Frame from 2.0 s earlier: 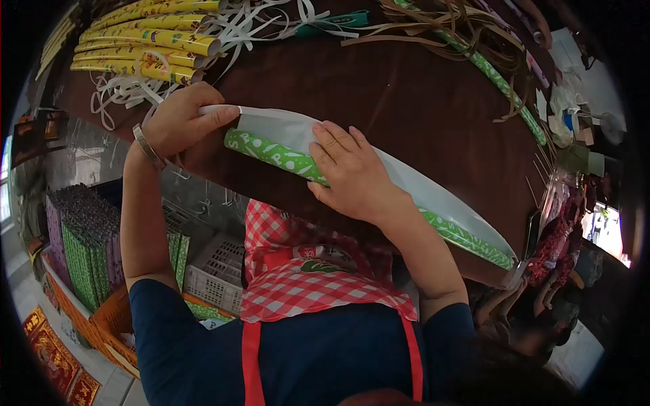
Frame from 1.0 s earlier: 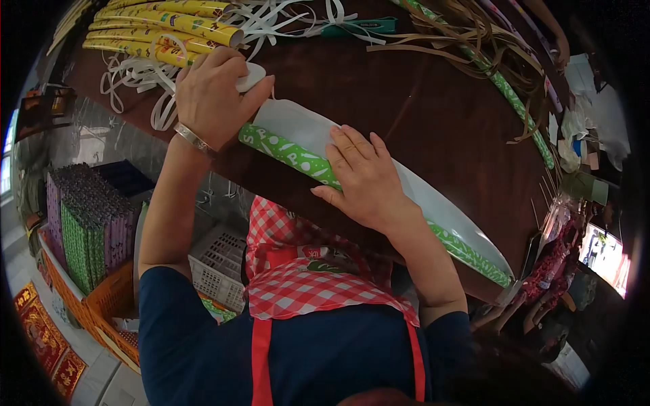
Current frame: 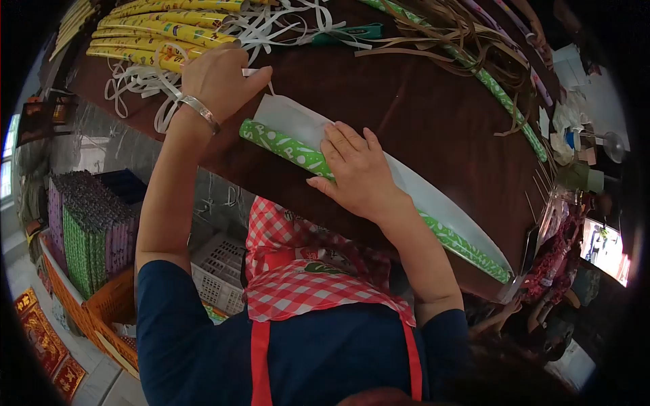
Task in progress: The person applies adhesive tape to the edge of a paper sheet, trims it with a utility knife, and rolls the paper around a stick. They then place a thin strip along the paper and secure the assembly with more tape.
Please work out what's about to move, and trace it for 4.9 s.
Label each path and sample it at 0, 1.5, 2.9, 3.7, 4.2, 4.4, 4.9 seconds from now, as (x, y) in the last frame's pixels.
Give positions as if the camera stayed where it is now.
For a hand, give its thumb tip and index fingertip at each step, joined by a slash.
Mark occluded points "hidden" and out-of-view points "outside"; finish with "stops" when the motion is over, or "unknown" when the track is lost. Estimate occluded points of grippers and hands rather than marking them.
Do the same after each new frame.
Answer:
green patterned paper sheet, partly rolled: (384, 189) (392, 191) (382, 185) (373, 183) stops
white tape roll: (249, 73) (273, 116) (293, 107) (326, 113) (341, 120) (350, 123) (364, 130)
left hand: (264, 69)/(234, 73) (280, 134)/(263, 120) (264, 126)/(268, 109) stops
right hand: (315, 180)/(326, 142) (309, 171)/(322, 139) (309, 116)/(302, 102) (337, 119)/(335, 107) (349, 127)/(348, 116) (359, 132)/(357, 122) (373, 137)/(373, 126)

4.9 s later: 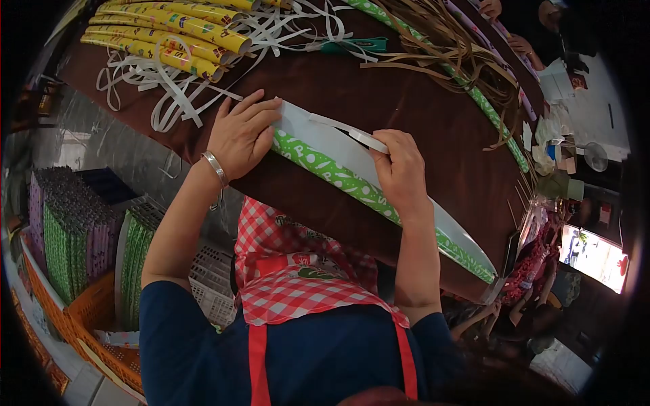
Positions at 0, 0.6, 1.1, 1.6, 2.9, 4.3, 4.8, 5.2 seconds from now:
green patterned paper sheet, partly rolled: (374, 187) (389, 192) (413, 208) (437, 234) (432, 258) (400, 265) stops
white tape roll: (369, 140) (383, 133) (386, 116) stops
left hand: (267, 131)/(274, 117) (269, 128)/(275, 115) (269, 133)/(275, 120) (288, 159)/(298, 132) (254, 171)/(253, 146) outside outside outside
right hand: (376, 147)/(377, 137) (391, 140)/(394, 128) (393, 129)/(405, 114) (409, 179)/(425, 166) (398, 232)/(425, 213) (431, 118)/(443, 117) (432, 113)/(441, 113) (433, 112)/(442, 112)

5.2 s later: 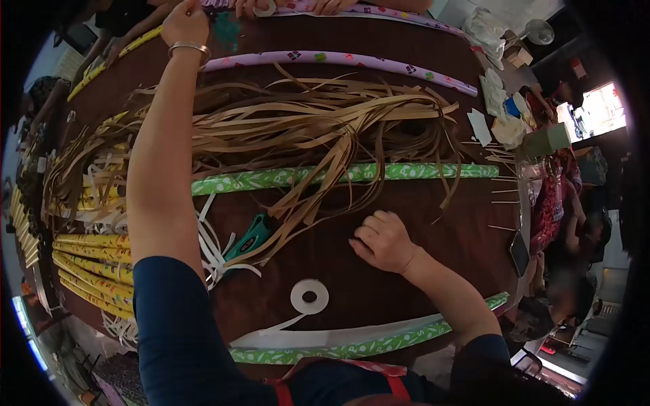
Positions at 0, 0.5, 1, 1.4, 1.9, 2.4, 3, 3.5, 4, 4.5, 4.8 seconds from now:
teal-handled scissors: (223, 27) (368, 251) (341, 405) (328, 347) (301, 333) (305, 340) (284, 336) (282, 335) (286, 334) (305, 338) (315, 325)
left hand: (202, 8)/(197, 4) (273, 293)/(271, 263) outside (261, 330)/(257, 321) (261, 317)/(257, 308) (265, 319)/(261, 309) (262, 316)/(260, 308) (263, 321)/(261, 313) (261, 319)/(260, 311) stops
right hand: (355, 242)/(362, 239) (433, 374)/(434, 370) outside (342, 371)/(332, 361) (309, 360)/(307, 346) (305, 369)/(312, 348) (283, 370)/(298, 350) (279, 368)/(295, 352) (288, 365)/(297, 351) (306, 370)/(310, 347) (323, 352)/(316, 335)

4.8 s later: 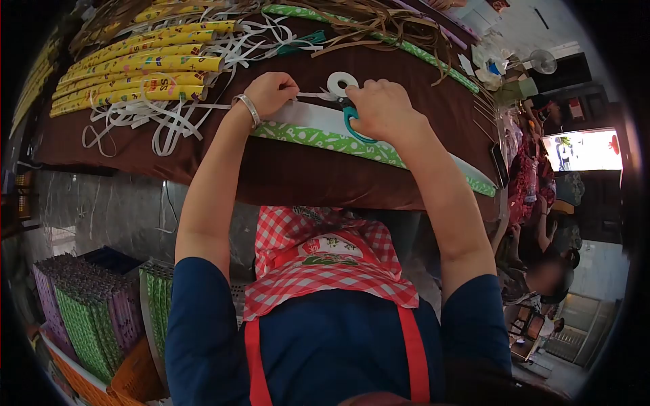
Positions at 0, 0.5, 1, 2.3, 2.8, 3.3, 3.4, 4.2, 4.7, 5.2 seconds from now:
green patterned paper sheet, partly rolled: (370, 146) (370, 146) (370, 146) (370, 146) (370, 146) (370, 146) (370, 146) (381, 150) (394, 148) (390, 141)
teal-handled scissors: (346, 106) (333, 104) (339, 104) (413, 111) (417, 101) (421, 107) (421, 108) (447, 95) stops
short scrap of white tape: hidden hidden (305, 98) (272, 67) (271, 69) (281, 67) (276, 66) stops
left hand: (295, 91)/(294, 92) (295, 93)/(294, 94) (294, 92)/(291, 92) (269, 66)/(268, 61) (266, 67)/(264, 64) (282, 63)/(278, 56) (306, 72)/(302, 62) (343, 154)/(350, 135) (338, 152)/(344, 135) (337, 155)/(340, 139)
right hand: (357, 117)/(354, 96) (343, 97)/(341, 93) (354, 104)/(347, 99) (398, 126)/(406, 99) (406, 116)/(414, 91) (419, 121)/(418, 92) (419, 118)/(420, 91) (431, 111)/(439, 106) (388, 171)/(400, 154) (385, 171)/(398, 155)

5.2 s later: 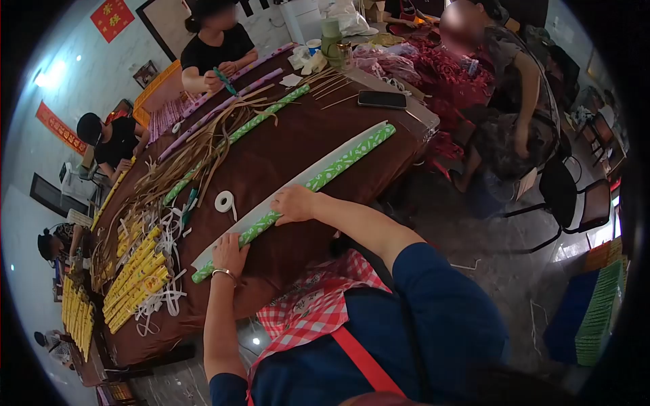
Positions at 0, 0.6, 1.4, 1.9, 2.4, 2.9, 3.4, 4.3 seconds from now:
green patterned paper sheet, partly rolled: (295, 193) (289, 194) (288, 211) (284, 218) stops
left hand: (246, 247)/(237, 238) (243, 244)/(236, 235) (256, 245)/(242, 239) (259, 248)/(247, 242) (259, 247)/(247, 240) (228, 232)/(224, 225) (202, 254)/(202, 252) (210, 258)/(208, 257)
right hand: (278, 226)/(278, 207) (278, 221)/(279, 203) (278, 227)/(283, 208) (282, 229)/(285, 209) (282, 228)/(283, 211) (253, 232)/(256, 229) (251, 231)/(251, 227) (219, 249)/(220, 246)

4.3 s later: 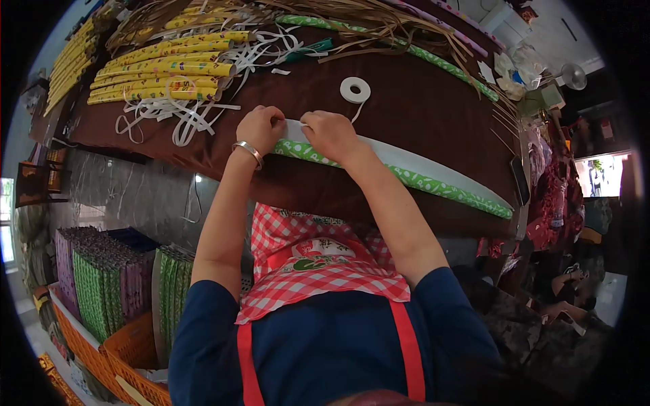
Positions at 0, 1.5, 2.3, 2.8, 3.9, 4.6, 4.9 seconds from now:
green patterned paper sheet, partly rolled: (380, 162) (376, 160) (377, 162) (374, 160) (395, 167) stops
thin white tape backing strip: hidden hidden (294, 122) (355, 128) (322, 126) (322, 129) (329, 132)
left hand: (282, 123)/(279, 120) (283, 123)/(281, 120) (282, 122)/(281, 120) (282, 122)/(280, 119) (280, 122)/(278, 119) (282, 119)/(283, 114) (315, 127)/(320, 120)
right hand: (306, 129)/(308, 126) (298, 122)/(301, 120) (301, 122)/(306, 121) (374, 127)/(375, 129) (347, 148)/(349, 148) stops

